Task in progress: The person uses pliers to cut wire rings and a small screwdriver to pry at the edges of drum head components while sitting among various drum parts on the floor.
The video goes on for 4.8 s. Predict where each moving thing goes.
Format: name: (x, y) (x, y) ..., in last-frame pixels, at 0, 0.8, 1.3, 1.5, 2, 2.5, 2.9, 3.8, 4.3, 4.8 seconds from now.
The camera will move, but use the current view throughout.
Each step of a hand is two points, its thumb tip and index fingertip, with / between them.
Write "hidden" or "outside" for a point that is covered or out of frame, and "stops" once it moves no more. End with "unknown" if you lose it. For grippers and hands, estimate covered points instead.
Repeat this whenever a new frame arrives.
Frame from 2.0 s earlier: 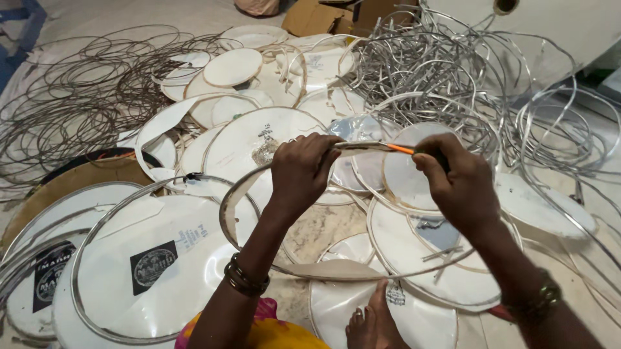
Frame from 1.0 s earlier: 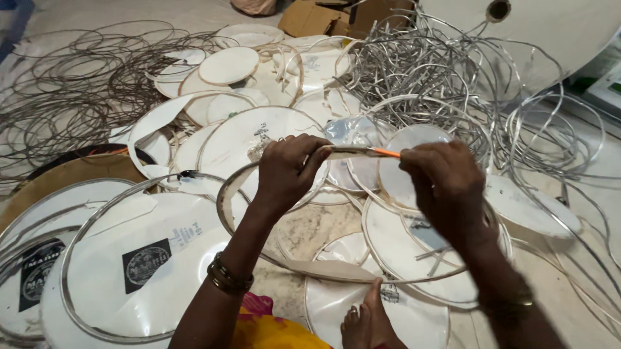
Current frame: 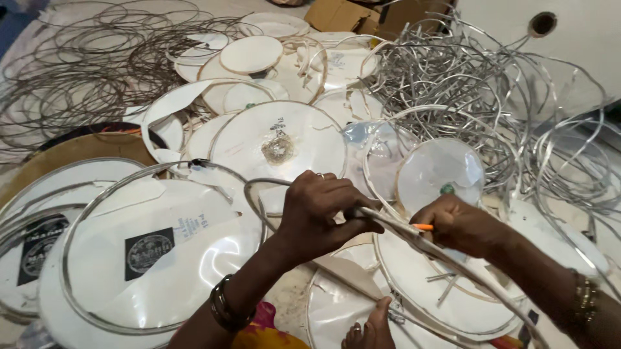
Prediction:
large metal drum head hoop: (390, 260) (384, 214) (379, 202) (377, 198) (390, 217) (399, 252) (400, 257) (393, 232) (383, 207) (369, 197)
small green and orange screwdriver: (427, 227) (449, 156) (419, 156) (401, 150) (439, 160) (451, 208) (433, 220) (454, 170) (454, 143) (429, 147)
left hand: (378, 230)/(370, 211) (378, 150)/(362, 150) (371, 135)/(360, 135) (367, 133)/(357, 133) (377, 148)/(363, 150) (388, 212)/(368, 197) (390, 224)/(367, 206) (374, 165)/(379, 152) (379, 144)/(375, 140) (375, 135)/(361, 137)
right hand: (431, 217)/(422, 241) (444, 167)/(452, 153) (415, 160)/(425, 160) (397, 158)/(405, 158) (444, 174)/(452, 165) (464, 218)/(447, 207) (431, 203)/(427, 223) (462, 192)/(463, 165) (452, 150)/(470, 147) (421, 145)/(435, 149)

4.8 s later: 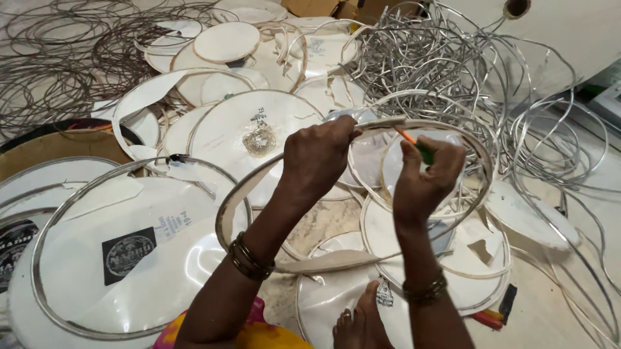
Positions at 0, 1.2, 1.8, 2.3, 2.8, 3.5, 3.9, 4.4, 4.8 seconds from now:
large metal drum head hoop: (354, 196) (379, 227) (380, 237) (410, 244) (387, 223) (344, 211) (355, 212) (362, 219) (363, 220)
small green and orange screwdriver: (413, 142) (435, 167) (433, 181) (484, 225) (594, 252) (517, 338) stops
long red-handled screwdriver: (486, 320) (486, 320) (486, 320) (486, 320) (486, 320) hidden hidden (521, 257) (463, 196)
left hand: (359, 132)/(344, 134) (375, 166)/(354, 169) (380, 186)/(357, 185) (428, 213)/(396, 208) (401, 170)/(375, 170) (322, 141)/(309, 148) (334, 133)/(312, 139) (326, 149)/(307, 147) (329, 156)/(306, 154)
right hand: (405, 141)/(419, 144) (447, 176)/(451, 167) (445, 194)/(444, 179) (511, 249)/(508, 224) (617, 277)/outside outside outside (517, 279)/(523, 251) (490, 226)/(491, 191)

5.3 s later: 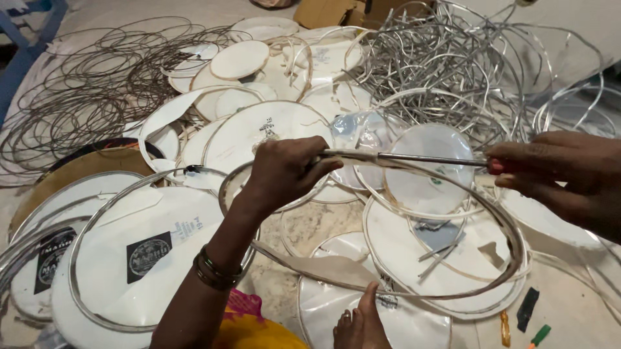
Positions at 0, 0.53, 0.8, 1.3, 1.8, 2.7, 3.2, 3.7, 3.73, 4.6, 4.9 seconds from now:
large metal drum head hoop: (370, 225) (365, 222) (357, 215) (358, 207) (360, 206) (362, 230) (363, 233) (377, 242) stops
long red-handled screwdriver: (475, 164) (457, 161) (456, 167) (420, 172) (388, 177) (477, 171) (477, 171) (432, 185) (431, 183) (451, 174) (433, 185)
left hand: (341, 164)/(315, 162) (343, 165)/(322, 154) (347, 164)/(328, 152) (333, 132)/(320, 136) (333, 129)/(323, 135) (357, 189)/(338, 171) (354, 195)/(338, 173) (344, 189)/(324, 178) (343, 189)/(323, 178) (346, 186)/(329, 174) (340, 182)/(324, 173)
right hand: (497, 181)/(489, 154) (486, 176)/(476, 153) (485, 177)/(473, 158) (443, 194)/(440, 175) (397, 200)/(399, 182) (509, 185)/(493, 166) (500, 181)/(491, 169) (455, 192)/(442, 187) (455, 190)/(442, 186) (477, 181)/(464, 169) (448, 191)/(436, 187)

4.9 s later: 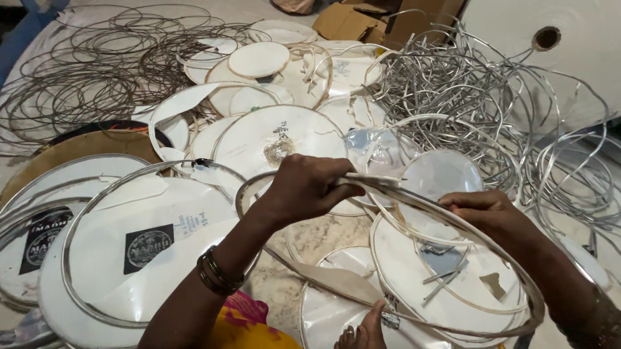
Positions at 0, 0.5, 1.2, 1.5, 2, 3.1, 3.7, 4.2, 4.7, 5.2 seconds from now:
large metal drum head hoop: (390, 254) (393, 240) (388, 234) (390, 233) (397, 248) (371, 215) (376, 210) (389, 238) (389, 251) (399, 255)
long red-handled screwdriver: (446, 207) (503, 179) (493, 186) (495, 184) (446, 199) (431, 184) (385, 195) (494, 185) (471, 199) (432, 208)
left hand: (361, 193)/(346, 183) (347, 173)/(350, 165) (346, 166)/(340, 166) (349, 168)/(343, 171) (340, 171)/(334, 174) (332, 146)/(331, 153) (330, 143)/(323, 151) (347, 176)/(336, 178) (340, 184)/(330, 185) (334, 183)/(327, 185)
right hand: (456, 214)/(443, 209) (521, 189)/(509, 180) (508, 197)/(504, 180) (514, 193)/(505, 180) (465, 207)/(455, 199) (449, 198)/(446, 188) (396, 211)/(390, 203) (509, 195)/(507, 174) (488, 213)/(477, 203) (446, 219)/(435, 216)

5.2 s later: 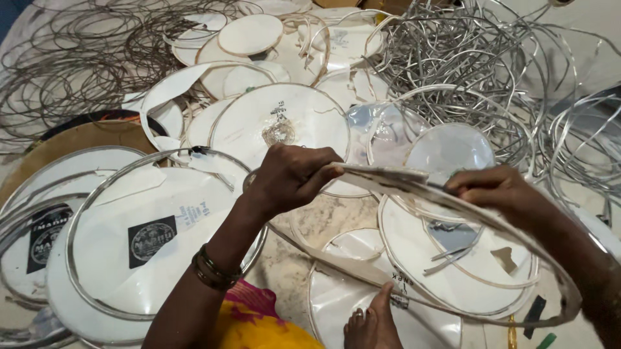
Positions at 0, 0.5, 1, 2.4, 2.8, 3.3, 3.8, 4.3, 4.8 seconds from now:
large metal drum head hoop: (411, 244) (394, 204) (388, 188) (375, 149) (291, 115) (316, 130) (369, 174) (367, 158) (345, 163)
long red-handled screwdriver: (446, 189) (480, 149) (386, 163) (333, 186) (336, 181) (362, 163) (405, 187) (387, 254) (489, 234)
left hand: (340, 170)/(332, 171) (344, 138)/(335, 147) (317, 126)/(320, 137) (279, 154)/(294, 171) (290, 159)/(304, 170) (329, 180)/(334, 179) (379, 236)/(379, 199) (374, 160)/(378, 141) (349, 155)/(353, 143)
right hand: (462, 200)/(449, 197) (501, 164)/(497, 150) (401, 180)/(394, 172) (345, 182)/(328, 195) (352, 183)/(333, 196) (353, 182)/(354, 184) (385, 210)/(386, 201) (373, 273)/(375, 257) (476, 258)/(470, 254)

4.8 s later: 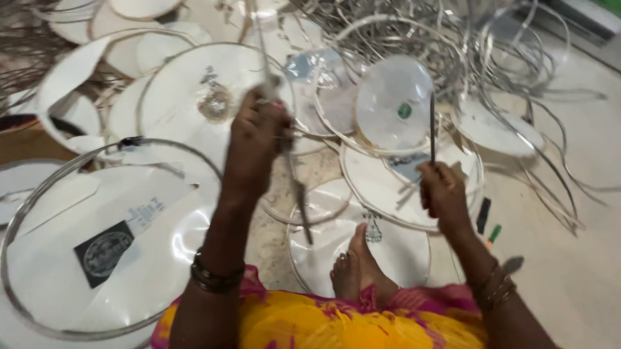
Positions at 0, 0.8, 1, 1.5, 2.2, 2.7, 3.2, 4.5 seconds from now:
large metal drum head hoop: (274, 111) (268, 141) (278, 140) (243, 131) (259, 104) (246, 120) (249, 125) (270, 104)
long red-handled screwdriver: (433, 150) (412, 201) stops
red-handled pliers: (508, 267) (484, 285) (506, 289) (498, 267) (413, 195) (314, 280) (305, 269) (340, 292)
left hand: (276, 101)/(277, 85) (231, 109)/(226, 94) (233, 103)/(227, 90) (229, 108)/(227, 84) (270, 111)/(270, 90) (255, 131)/(254, 110) (262, 140)/(259, 119) (282, 110)/(278, 108)
right hand: (424, 176)/(418, 174) (495, 272)/(495, 270) (480, 287)/(482, 290) (487, 261)/(486, 266) (429, 223)/(408, 211) (341, 287)/(331, 219) (335, 263)/(315, 276) (334, 273)/(307, 260)

